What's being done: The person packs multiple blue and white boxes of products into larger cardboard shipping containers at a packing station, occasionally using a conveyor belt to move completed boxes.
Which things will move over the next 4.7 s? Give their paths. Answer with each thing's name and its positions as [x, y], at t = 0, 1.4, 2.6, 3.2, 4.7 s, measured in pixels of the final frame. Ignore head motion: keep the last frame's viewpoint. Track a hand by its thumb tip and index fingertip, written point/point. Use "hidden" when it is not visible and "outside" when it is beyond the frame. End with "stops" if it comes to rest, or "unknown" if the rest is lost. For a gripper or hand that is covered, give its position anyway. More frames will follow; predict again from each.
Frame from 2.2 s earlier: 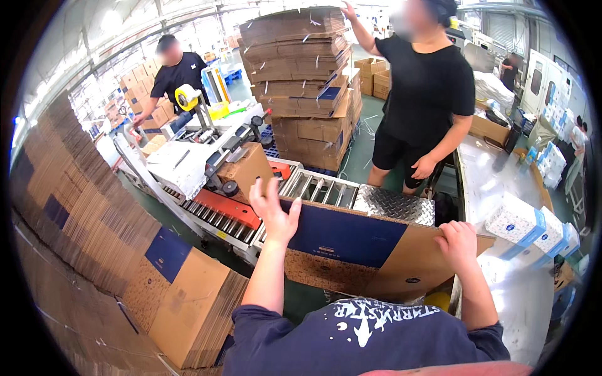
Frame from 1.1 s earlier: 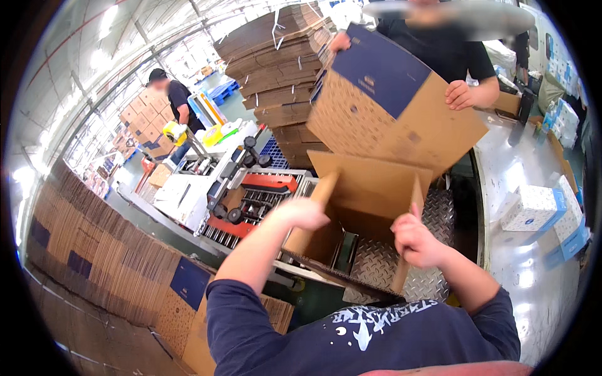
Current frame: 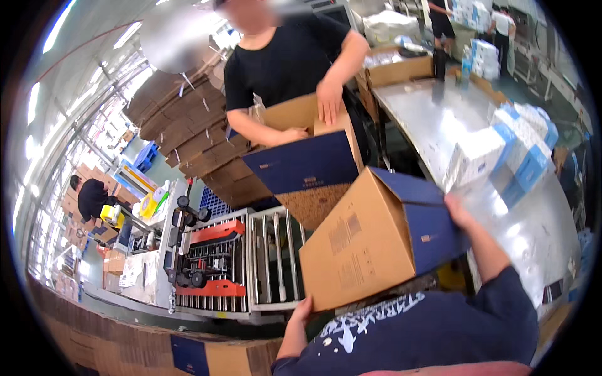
brown and navy cardboard carton: [381, 240] [347, 249] [370, 241] [391, 248] [391, 248]
blue and white tissue pack: [478, 155] [478, 155] [478, 155] [478, 155] [377, 200]
blue and white tissue pack: [522, 150] [522, 150] [515, 147] [514, 159] [403, 243]
blue and white tissue pack: [534, 124] [534, 124] [534, 124] [532, 133] [423, 263]
left hand: [304, 293]/[310, 291] [262, 260]/[263, 256] [334, 266]/[323, 262] [383, 238]/[367, 237] [347, 204]/[354, 197]
right hand: [445, 201]/[441, 199] [404, 264]/[405, 238] [527, 179]/[531, 167] [529, 165]/[533, 145] [446, 300]/[434, 281]

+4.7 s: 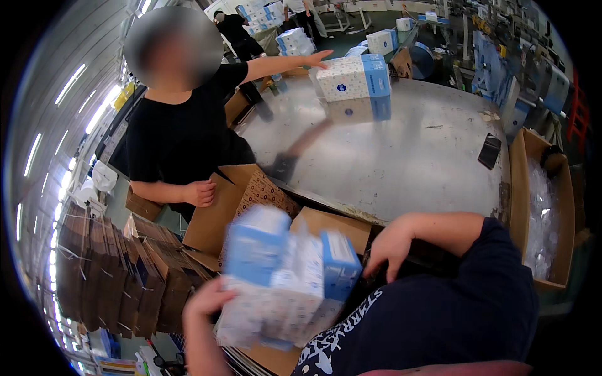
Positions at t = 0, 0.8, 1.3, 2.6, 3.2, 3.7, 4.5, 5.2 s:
blue and white tissue pack: [249, 274] [297, 262] [335, 246] [364, 267] [383, 258] [339, 286] [339, 286] hidden
blue and white tissue pack: [296, 287] [339, 275] [339, 275] [339, 275] [339, 275] [339, 275] [339, 275] hidden
blue and white tissue pack: [334, 277] hidden hidden [324, 265] [324, 265] [324, 265] [324, 265] hidden
blue and white tissue pack: hidden [352, 90] [352, 90] [352, 90] [352, 90] [352, 90] [352, 90] [333, 144]
small clear plastic piece: hidden hidden hidden hidden [538, 209] [367, 229] hidden hidden
left hand: [237, 293]/[240, 280] [303, 285]/[270, 274] [330, 272]/[307, 255] [360, 289]/[362, 271] [390, 253]/[378, 244] [347, 253]/[342, 245] [303, 286]/[301, 285] [323, 282]/[318, 282]
right hand: [382, 282]/[358, 280] [536, 163]/[537, 163] [521, 231]/[520, 232] [532, 215]/[533, 220] [538, 210]/[538, 212] [375, 229]/[375, 228] [479, 180]/[479, 170] [344, 143]/[318, 140]

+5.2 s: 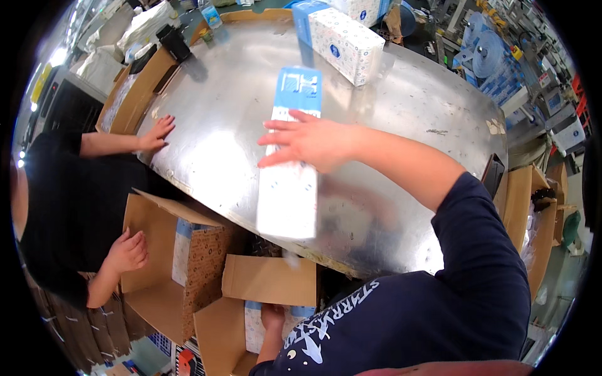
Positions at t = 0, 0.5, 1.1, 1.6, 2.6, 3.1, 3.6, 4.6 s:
brown and navy cardboard carton: [259, 315] [259, 315] [259, 315] [259, 315] [259, 315] [259, 315] [276, 353] [273, 354]
blue and white tissue pack: [290, 155] [277, 160] [277, 160] [286, 170] hidden [249, 362] [255, 363] hidden
blue and white tissue pack: [339, 40] [312, 51] [308, 109] [284, 134] [159, 373] [280, 355] [284, 367] hidden
blue and white tissue pack: [362, 9] [362, 9] [347, 31] [333, 83] outside [305, 373] [310, 372] hidden
left hand: [280, 300]/[273, 297] [284, 301]/[279, 297] [273, 303]/[271, 299] [285, 205]/[257, 181] outside [285, 370]/[261, 356] outside [261, 363]/[248, 359]
right hand: [307, 155]/[264, 152] [338, 70]/[346, 46] [306, 52]/[317, 38] [348, 170]/[352, 161] [319, 373]/[274, 355] [330, 361]/[318, 346] [298, 312]/[294, 300] [300, 340]/[275, 332]

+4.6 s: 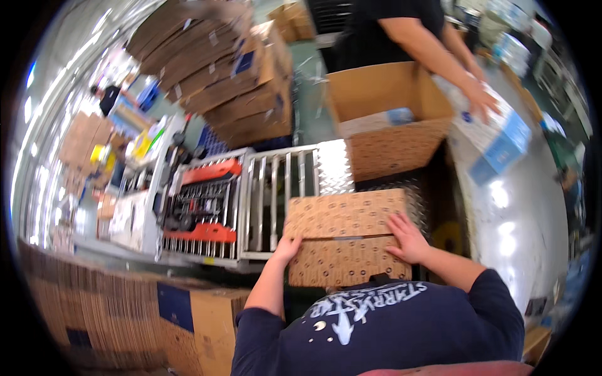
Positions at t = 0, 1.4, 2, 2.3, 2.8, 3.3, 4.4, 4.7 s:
brown and navy cardboard carton: [348, 238] [180, 199] [169, 227] [169, 227] hidden hidden hidden hidden
brown and navy cardboard carton: [196, 329] [196, 329] [201, 334] [197, 351] [296, 342] [340, 241] [357, 201] [357, 201]
left hand: [303, 238]/[294, 225] [241, 286]/[231, 273] [216, 320]/[205, 312] [212, 343]/[205, 328] unknown
right hand: [389, 249]/[390, 221] [205, 194]/[204, 178] [365, 251]/[366, 247] [380, 254]/[379, 247] [477, 308]/[472, 260] [476, 247]/[481, 239] [365, 248]/[362, 237] [391, 205]/[379, 190]

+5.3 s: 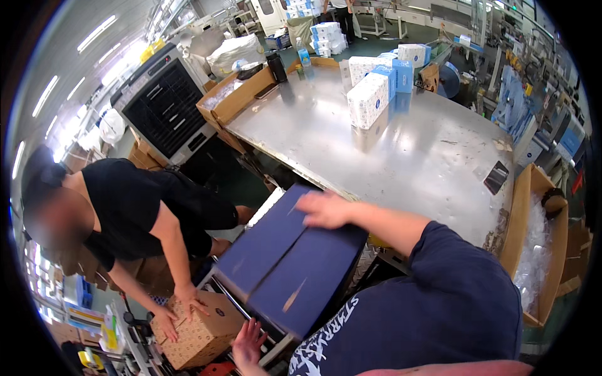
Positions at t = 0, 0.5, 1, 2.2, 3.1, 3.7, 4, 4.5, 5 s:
brown and navy cardboard carton: [290, 261] [252, 306] [292, 268] [299, 257] [289, 258] stops
blue and white tissue pack: [378, 71] [378, 71] [378, 71] [378, 71] [378, 71] [381, 72] [379, 75] [378, 79] [367, 99]
blue and white tissue pack: [414, 55] [414, 55] [414, 55] [414, 55] [414, 55] [414, 55] [414, 55] [414, 55] [386, 49]
left hand: [238, 335]/[247, 322] [216, 354]/[203, 339] [263, 311]/[251, 299] [277, 297]/[254, 285] [267, 289]/[247, 287] [272, 298]/[246, 287] [269, 299]/[244, 287] [267, 292]/[246, 288] [266, 293]/[245, 290]
right hand: [309, 222]/[301, 205] [287, 233]/[274, 237] [332, 223]/[320, 210] [368, 101]/[364, 96] [355, 118]/[350, 99] [387, 96]/[392, 80] [392, 92]/[403, 77] [390, 94]/[387, 78] [370, 88]/[376, 77]

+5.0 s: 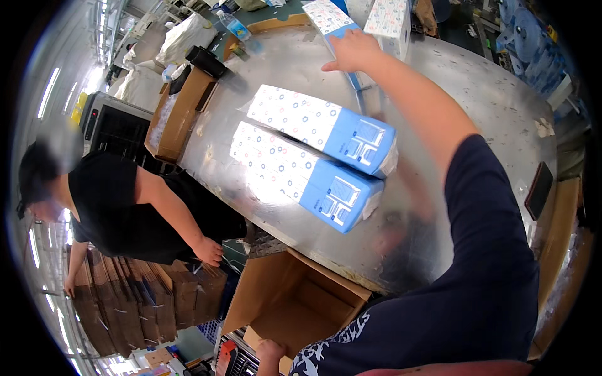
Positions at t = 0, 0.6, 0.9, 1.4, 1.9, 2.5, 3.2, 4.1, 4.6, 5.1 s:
blue and white tissue pack: [306, 176] [306, 176] [302, 237] [235, 300] [133, 355] [280, 321] [296, 321] hidden hidden hidden
blue and white tissue pack: [322, 127] [322, 127] [355, 206] [313, 245] [225, 294] [313, 329] [313, 329] hidden hidden hidden
blue and white tissue pack: [337, 33] [313, 93] [393, 174] [383, 261] outside hidden hidden hidden hidden hidden
blue and white tissue pack: [388, 23] [388, 23] [388, 23] [388, 23] [388, 23] [388, 23] [325, 77] [369, 217] [293, 217] [295, 202]
blue and white tissue pack: hidden [403, 46] [403, 46] [403, 46] [403, 46] [403, 46] [403, 46] [427, 103] [343, 199] [343, 199]
blue and white tissue pack: hidden hidden [346, 37] [346, 37] [346, 37] [346, 37] [346, 37] [346, 37] [346, 37] [338, 60]
left hand: [285, 343]/[266, 342] [294, 231]/[278, 213] [319, 248]/[304, 223] [300, 303]/[287, 265] outside/[210, 356] [288, 322]/[274, 307] [293, 319]/[282, 309] [374, 269]/[376, 252] [345, 243]/[327, 206] [334, 226]/[317, 190]
right hand: [330, 69]/[336, 44] [359, 134]/[335, 92] [400, 168]/[390, 138] [416, 256]/[384, 198] [350, 343]/[342, 321] [359, 342]/[346, 318] [339, 104]/[339, 69] [425, 162]/[419, 139] [362, 195]/[342, 150] [362, 72]/[349, 41]

